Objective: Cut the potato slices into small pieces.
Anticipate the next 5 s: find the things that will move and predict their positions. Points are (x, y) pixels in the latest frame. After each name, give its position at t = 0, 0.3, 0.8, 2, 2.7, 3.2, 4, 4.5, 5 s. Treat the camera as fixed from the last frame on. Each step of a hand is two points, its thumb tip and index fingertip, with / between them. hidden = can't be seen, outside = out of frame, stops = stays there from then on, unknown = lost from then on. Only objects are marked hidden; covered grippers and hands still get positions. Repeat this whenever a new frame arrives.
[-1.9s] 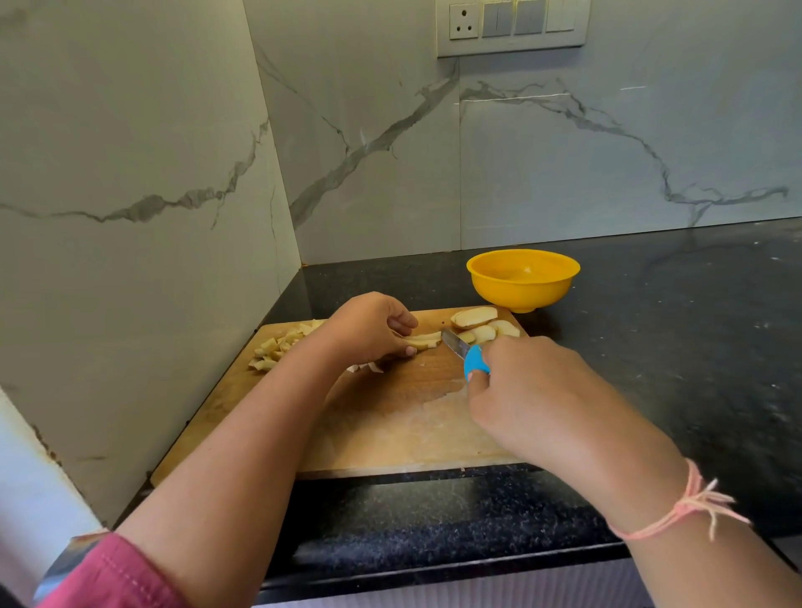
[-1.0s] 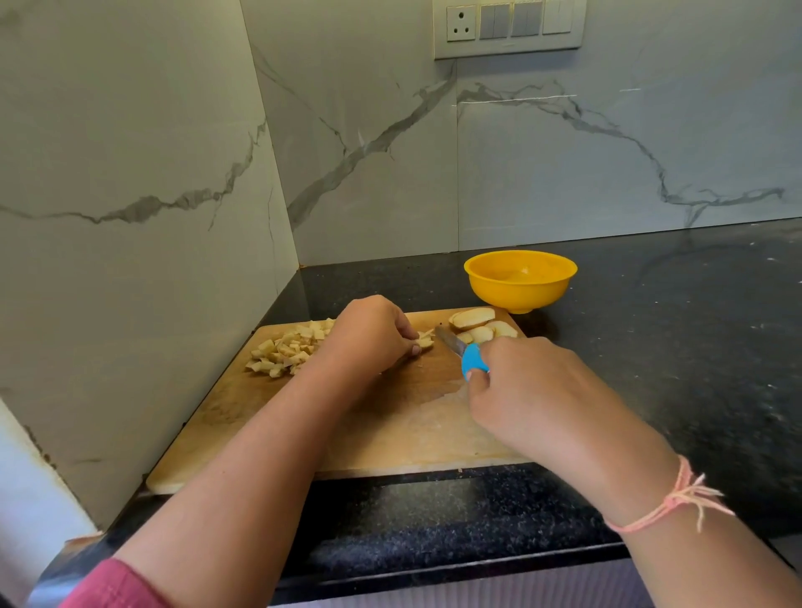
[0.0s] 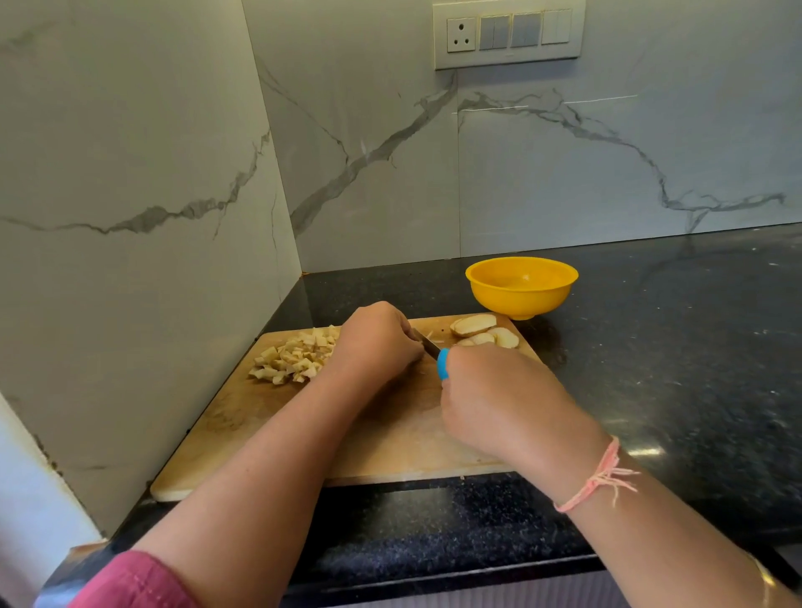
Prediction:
knife with blue handle: (445, 362) (480, 384) (457, 367) (484, 357) (444, 362) (427, 369) (438, 376) (457, 357) (447, 362)
bunch of potato strips: (422, 347) (423, 346) (417, 347) (425, 346) (406, 348) (412, 345) (393, 352) (405, 353) (401, 355)
left hand: (419, 338)/(418, 340) (418, 337)/(417, 337) (406, 345)/(415, 336) (421, 336)/(418, 333) (402, 346)/(403, 329) (402, 342)/(400, 327) (371, 330)/(385, 314) (416, 331)/(406, 338) (400, 336)/(402, 335)
right hand: (436, 376)/(437, 365) (470, 390)/(467, 377) (448, 368)/(449, 358) (480, 354)/(474, 338) (437, 365)/(438, 358) (413, 383)/(422, 383) (426, 390)/(436, 382) (449, 356)/(452, 357) (435, 364)/(436, 349)

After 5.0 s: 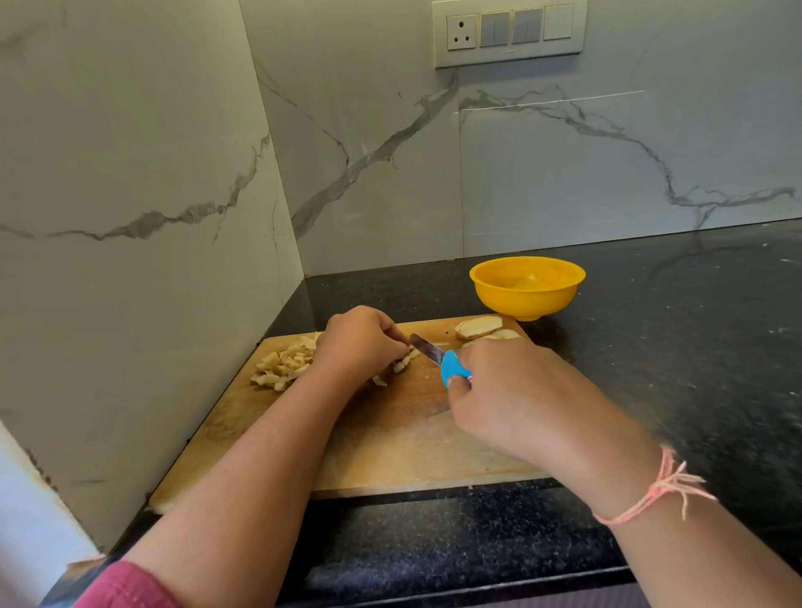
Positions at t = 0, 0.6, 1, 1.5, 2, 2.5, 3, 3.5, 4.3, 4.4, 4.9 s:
knife with blue handle: (452, 366) (479, 387) (485, 387) (500, 398) (433, 378) (473, 367) (482, 372) (491, 374) (487, 375) (483, 388) (446, 361)
bunch of potato strips: (405, 359) (406, 357) (412, 350) (406, 351) (389, 358) hidden hidden hidden (382, 363) stops
left hand: (403, 339)/(405, 338) (403, 337)/(402, 341) (431, 356)/(414, 332) (418, 350)/(404, 323) (371, 307)/(382, 297) (427, 333)/(423, 329) (425, 328)/(424, 332) (426, 329)/(422, 331) (375, 309)/(383, 300) (379, 310)/(386, 300) (377, 310)/(379, 304)
right hand: (440, 368)/(441, 353) (466, 389)/(460, 365) (475, 382)/(473, 363) (490, 394)/(484, 375) (430, 390)/(440, 389) (465, 367)/(469, 361) (475, 367)/(474, 358) (481, 374)/(482, 366) (475, 376)/(481, 386) (476, 394)/(480, 403) (434, 364)/(442, 361)

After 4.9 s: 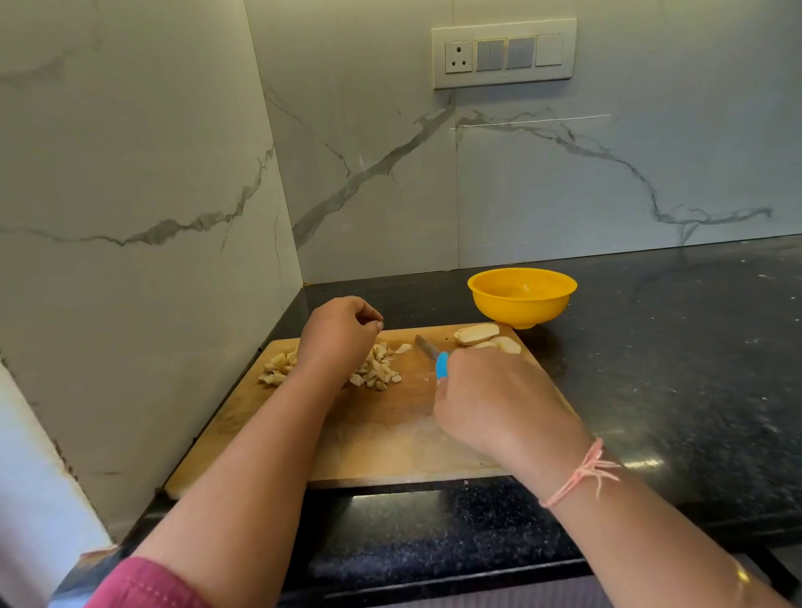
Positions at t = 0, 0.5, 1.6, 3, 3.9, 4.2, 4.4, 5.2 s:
knife with blue handle: (444, 365) (466, 373) (510, 348) (468, 354) (476, 358) (465, 355) (452, 345) (475, 348)
oval potato slice: (476, 332) (476, 332) (478, 329) (433, 354) (432, 350) (432, 349) (425, 347) (424, 349)
left hand: (377, 317)/(379, 311) (356, 326)/(377, 305) (463, 317)/(463, 316) (414, 337)/(416, 341) (438, 357)/(427, 322) (437, 352)/(422, 322) (431, 344)/(413, 319) (425, 349)/(406, 328)
right hand: (432, 368)/(439, 365) (458, 369)/(464, 368) (515, 340)/(531, 292) (468, 346)/(467, 343) (471, 348)/(473, 336) (461, 352)/(460, 338) (448, 345)/(450, 339) (471, 349)/(468, 336)

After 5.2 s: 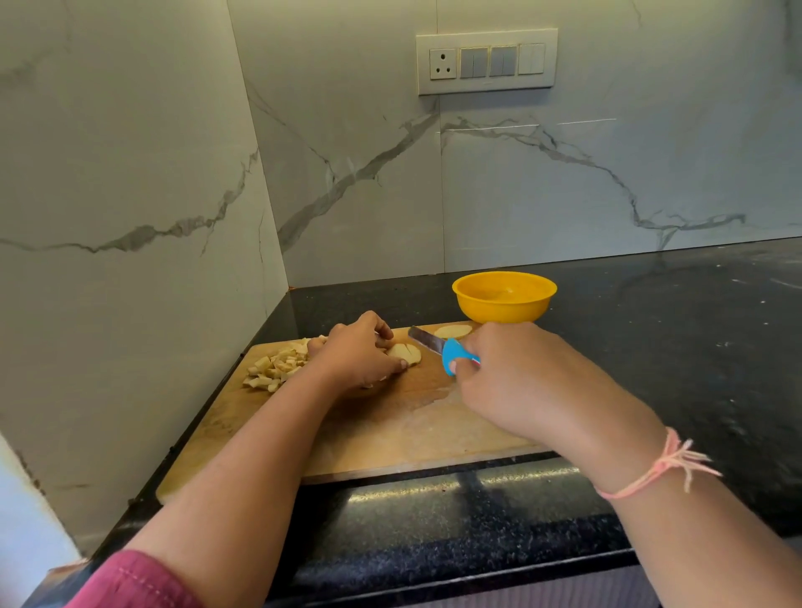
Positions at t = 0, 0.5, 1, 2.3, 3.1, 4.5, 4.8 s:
knife with blue handle: (454, 353) (427, 354) (463, 381) (447, 383) (469, 366) stops
left hand: (407, 354)/(389, 333) (405, 352)/(387, 330) (402, 356)/(387, 335) (383, 343)/(376, 328) (395, 351)/(417, 324) (387, 351)/(406, 335) (393, 351)/(398, 332)
right hand: (450, 355)/(448, 342) (421, 358)/(424, 356) (452, 378)/(449, 359) (440, 386)/(435, 375) (462, 359)/(462, 336) (460, 359)/(464, 359) (457, 361)/(462, 363)

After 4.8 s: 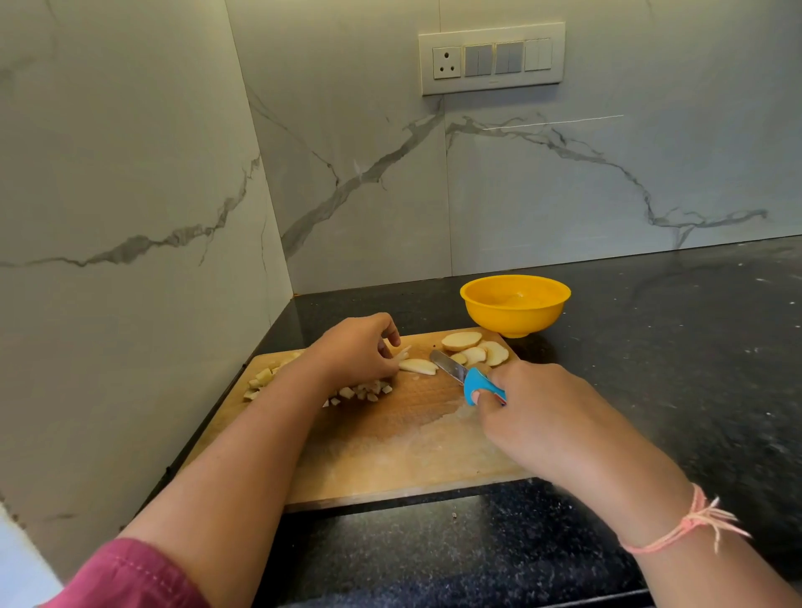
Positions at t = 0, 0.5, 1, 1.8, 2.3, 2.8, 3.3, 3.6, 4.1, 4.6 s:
knife with blue handle: (476, 384) (477, 383) (467, 382) (455, 367) (447, 371) (456, 365) (438, 370) (463, 386) (432, 365) (464, 390)
left hand: (399, 361)/(404, 341) (411, 371)/(425, 368) (419, 366)/(426, 355) (411, 352)/(408, 359) (412, 352)/(410, 354) (402, 352)/(403, 366) (406, 354)/(405, 362) (403, 353)/(404, 349) (404, 356)/(391, 326) (406, 358)/(393, 329)
right hand: (467, 374)/(472, 374) (468, 375)/(473, 372) (454, 378)/(463, 374) (447, 368)/(454, 362) (437, 377)/(439, 366) (452, 365)/(457, 364) (432, 373)/(434, 366) (453, 390)/(458, 390) (428, 366)/(432, 366) (456, 400)/(452, 375)

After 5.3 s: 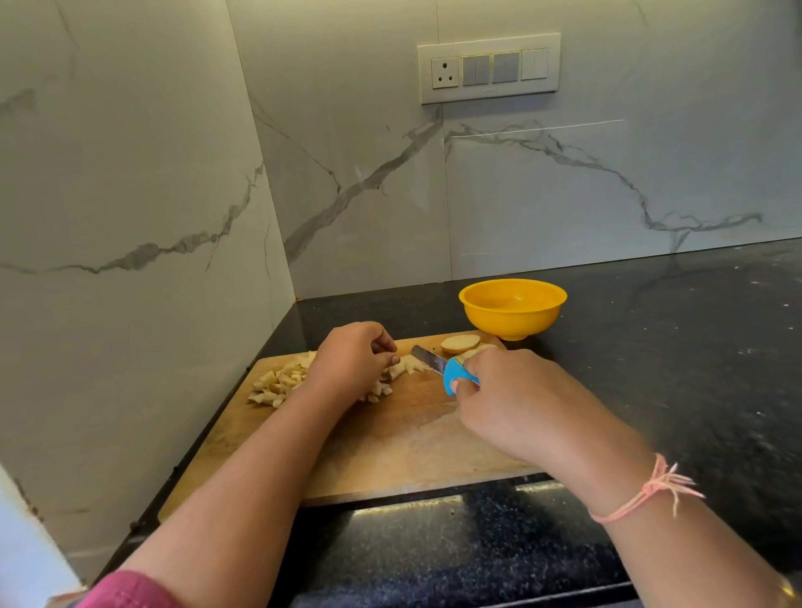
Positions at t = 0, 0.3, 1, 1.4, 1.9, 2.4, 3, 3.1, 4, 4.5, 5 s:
knife with blue handle: (455, 374) (450, 373) (425, 381) (452, 397) (427, 384) (429, 395) (435, 390) (418, 398) (447, 399) (458, 379) (491, 362)
oval potato slice: (407, 365) (405, 365) (410, 362) (409, 362) (411, 360) (412, 362) (396, 367) (381, 369) (378, 379) (378, 379) hidden
left hand: (396, 351)/(396, 342) (395, 369)/(389, 337) (394, 365)/(375, 323) (383, 365)/(377, 327) (388, 363)/(373, 328) (383, 361)/(373, 330) (362, 337)/(374, 325) (357, 336)/(368, 320) (361, 349)/(373, 325) (348, 347)/(366, 322) (430, 344)/(423, 316)
right hand: (448, 366)/(450, 351) (445, 368)/(446, 356) (416, 389)/(423, 381) (442, 401)/(443, 380) (425, 387)/(431, 385) (421, 405)/(425, 394) (430, 398)/(436, 394) (413, 403)/(418, 398) (439, 391)/(443, 382) (453, 375)/(457, 368) (495, 362)/(491, 332)

